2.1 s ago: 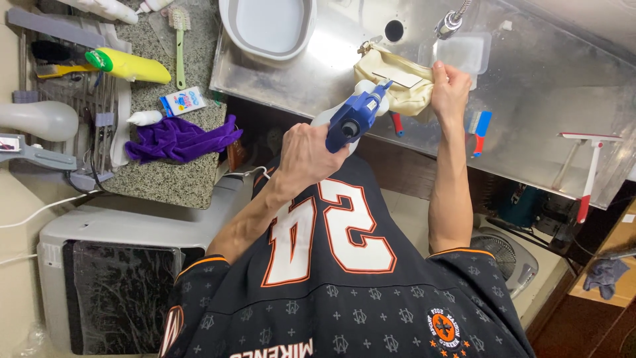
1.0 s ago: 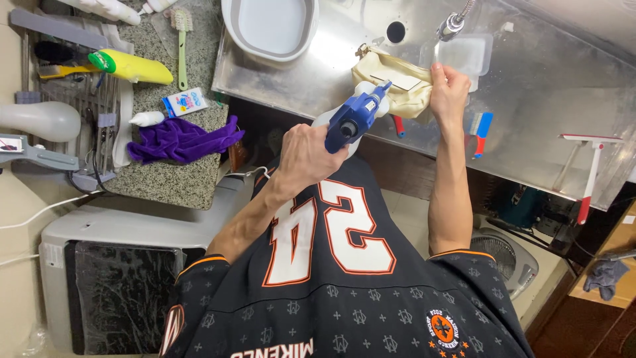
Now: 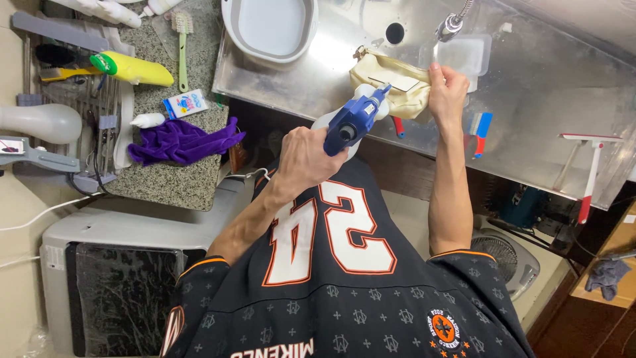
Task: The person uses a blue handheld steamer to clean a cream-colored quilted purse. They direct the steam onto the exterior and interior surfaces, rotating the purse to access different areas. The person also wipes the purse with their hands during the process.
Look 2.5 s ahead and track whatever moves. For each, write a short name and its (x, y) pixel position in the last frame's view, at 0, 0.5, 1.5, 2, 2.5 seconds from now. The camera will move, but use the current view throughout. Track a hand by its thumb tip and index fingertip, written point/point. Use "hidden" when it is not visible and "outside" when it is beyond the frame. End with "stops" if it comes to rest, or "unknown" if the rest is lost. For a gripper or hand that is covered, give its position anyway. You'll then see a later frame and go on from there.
blue handheld steamer with white tank: (353, 120) (356, 123) (338, 116) (303, 126) (178, 188)
cream quilted purse: (392, 84) (393, 84) (392, 86) (394, 84) (477, 1)
left hand: (345, 148)/(333, 146) (348, 150)/(336, 149) (334, 142)/(319, 142) (303, 150)/(292, 143) (198, 191)/(198, 193)
right hand: (434, 64)/(431, 75) (436, 65)/(432, 76) (434, 67)/(432, 78) (441, 68)/(438, 78) (439, 52)/(460, 34)

